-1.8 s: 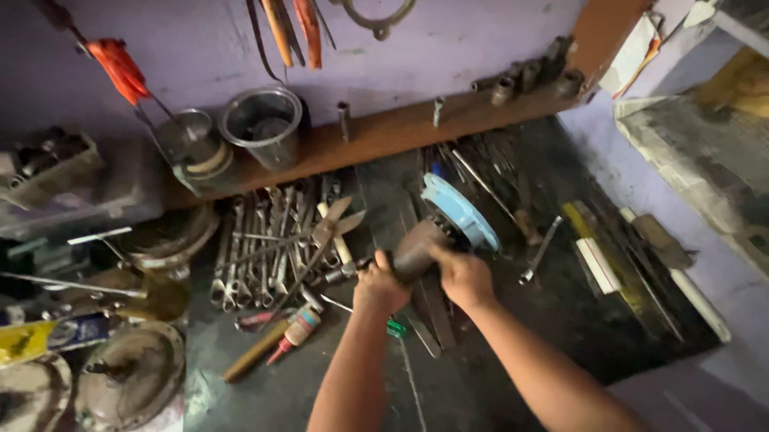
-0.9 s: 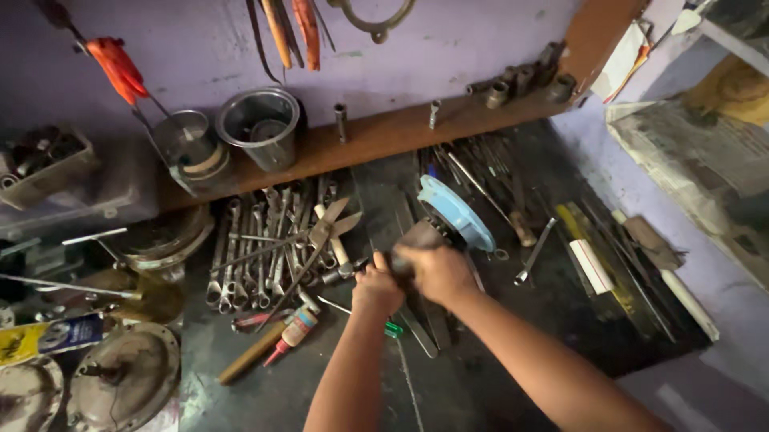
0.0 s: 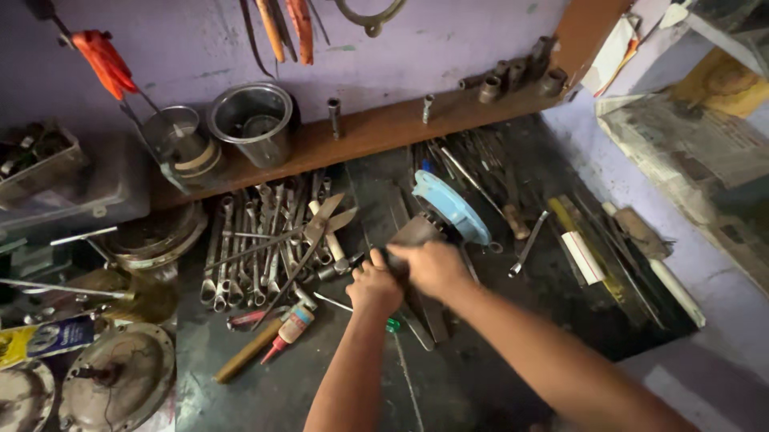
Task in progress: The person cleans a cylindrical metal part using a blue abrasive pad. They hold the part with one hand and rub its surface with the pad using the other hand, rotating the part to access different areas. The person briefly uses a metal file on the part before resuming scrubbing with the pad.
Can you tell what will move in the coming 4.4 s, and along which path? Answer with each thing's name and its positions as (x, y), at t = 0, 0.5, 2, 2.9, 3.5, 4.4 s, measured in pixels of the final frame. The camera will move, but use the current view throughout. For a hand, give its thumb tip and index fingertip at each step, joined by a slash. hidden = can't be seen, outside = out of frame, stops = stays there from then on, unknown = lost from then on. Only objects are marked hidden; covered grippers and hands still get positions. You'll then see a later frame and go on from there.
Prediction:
metal rotor with blue end cover: (424, 233) (421, 240) (427, 243) (437, 237) (436, 243) (434, 237)
dark piece of sandpaper: (398, 263) (430, 223) (438, 237) (411, 276) (409, 274) (406, 271)
left hand: (401, 278)/(375, 253) (392, 286)/(373, 267) (414, 288)/(383, 261) (423, 296)/(382, 255) (421, 298)/(388, 267) (422, 298)/(384, 266)
right hand: (417, 264)/(391, 247) (435, 242)/(418, 225) (439, 255)/(421, 234) (430, 278)/(405, 261) (423, 289)/(396, 270) (421, 275)/(397, 260)

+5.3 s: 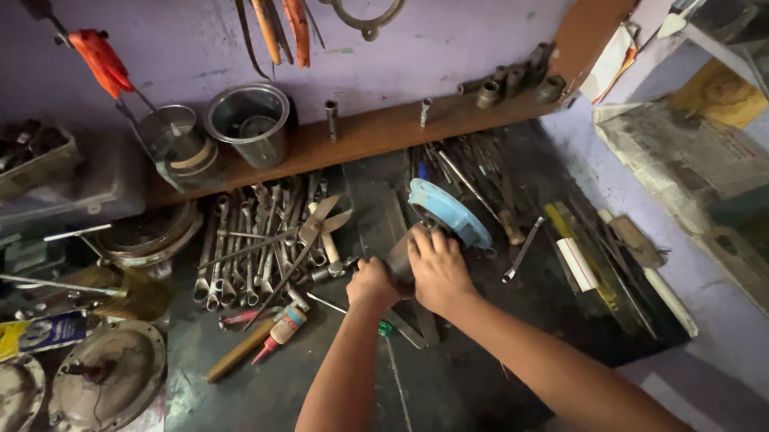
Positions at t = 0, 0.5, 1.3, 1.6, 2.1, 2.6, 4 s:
left hand: (413, 300)/(378, 267) (413, 295)/(375, 268) (409, 298)/(375, 273) (409, 296)/(373, 271) (399, 279)/(369, 265) (417, 286)/(389, 266) (394, 285)/(367, 257)
right hand: (419, 276)/(412, 239) (437, 298)/(405, 253) (427, 273)/(403, 228) (421, 266)/(398, 232) (414, 305)/(377, 261) (429, 283)/(412, 226) (435, 288)/(407, 242)

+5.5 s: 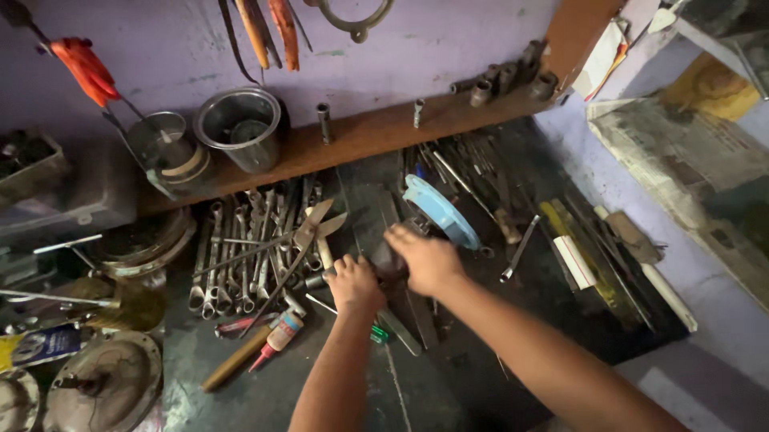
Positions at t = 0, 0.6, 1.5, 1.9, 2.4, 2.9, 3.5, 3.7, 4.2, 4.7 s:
dark piece of sandpaper: hidden hidden (377, 259) (391, 250) (408, 238) (412, 223) (399, 226) (382, 238) (401, 234) (385, 248)
left hand: (377, 289)/(360, 263) (414, 252)/(385, 226) (409, 261)/(374, 258) (423, 278)/(388, 234) (419, 241)/(406, 228) (428, 234)/(409, 232) (416, 235)/(400, 226) (406, 253)/(387, 239) (423, 245)/(403, 240) (400, 234)/(376, 244)
right hand: (418, 273)/(387, 230) (420, 246)/(397, 219) (429, 198)/(428, 179) (429, 200)/(425, 179) (428, 199)/(425, 179) (429, 199)/(427, 180) (428, 197)/(426, 178) stops

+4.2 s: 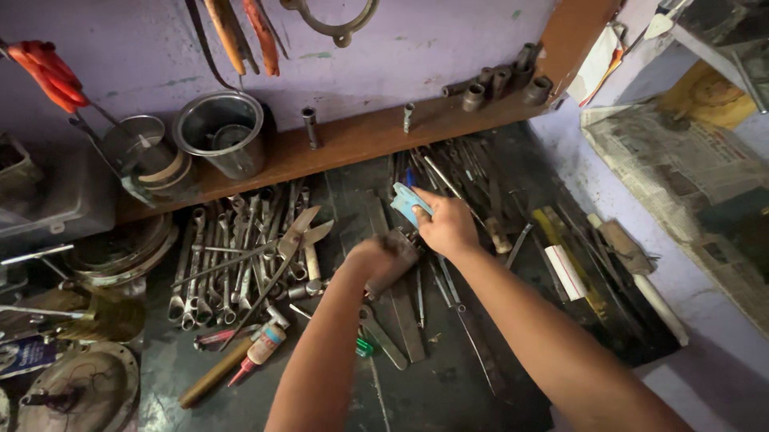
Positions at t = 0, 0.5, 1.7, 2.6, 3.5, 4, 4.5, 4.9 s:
dark piece of sandpaper: (388, 244) (372, 258) (413, 252) hidden (380, 273) (376, 275) (372, 278) (404, 250)
left hand: (410, 256)/(391, 249) (386, 245)/(363, 254) (444, 277)/(389, 233) (432, 291)/(376, 246) (410, 297)/(367, 256) (424, 307)/(370, 241) (401, 297)/(360, 262) (425, 276)/(380, 238)

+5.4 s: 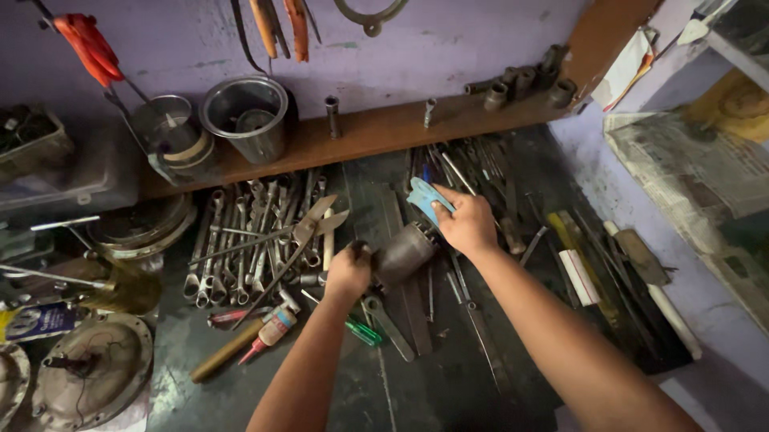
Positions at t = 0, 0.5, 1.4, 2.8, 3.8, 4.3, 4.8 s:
dark piece of sandpaper: (364, 252) (383, 242) (390, 246) (390, 252) (392, 249) (376, 259) (388, 254)
left hand: (366, 248)/(360, 243) (356, 238)/(386, 221) (384, 238)/(388, 231) (388, 257)/(398, 246) (410, 265)/(387, 231) (400, 273)/(380, 252) (409, 269)/(386, 259)
right hand: (434, 203)/(433, 184) (432, 206)/(432, 187) (433, 207)/(433, 189) (447, 199)/(445, 196) (443, 198)/(445, 198) (442, 197)/(443, 198) (443, 198)/(449, 204)

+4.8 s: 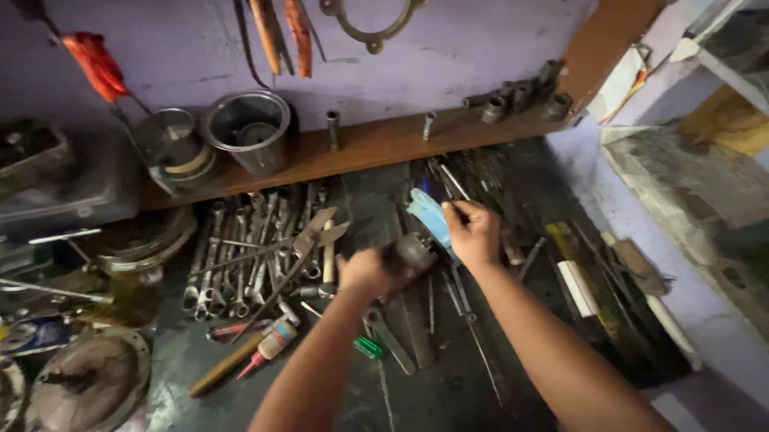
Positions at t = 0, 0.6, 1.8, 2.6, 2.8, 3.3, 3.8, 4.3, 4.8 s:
dark piece of sandpaper: (389, 260) (376, 270) (376, 272) (375, 272) (376, 272) (376, 272) (372, 271) (397, 253) (386, 262)
flat file with wooden handle: (505, 230) (489, 215) (477, 241) (469, 230) (443, 235) (437, 235) (509, 226) (504, 243) (504, 243)
left hand: (411, 276)/(388, 265) (391, 292)/(369, 274) (394, 290)/(373, 270) (394, 291)/(377, 261) (394, 290)/(376, 261) (391, 291)/(369, 270) (392, 291)/(373, 265) (415, 265)/(393, 243) (411, 278)/(389, 258)
right hand: (444, 205)/(450, 211) (478, 210)/(480, 205) (503, 254)/(490, 233) (488, 239)/(480, 220) (467, 242)/(459, 221) (448, 244)/(443, 225) (506, 210)/(515, 200) (421, 200)/(425, 186) (426, 206)/(426, 192)

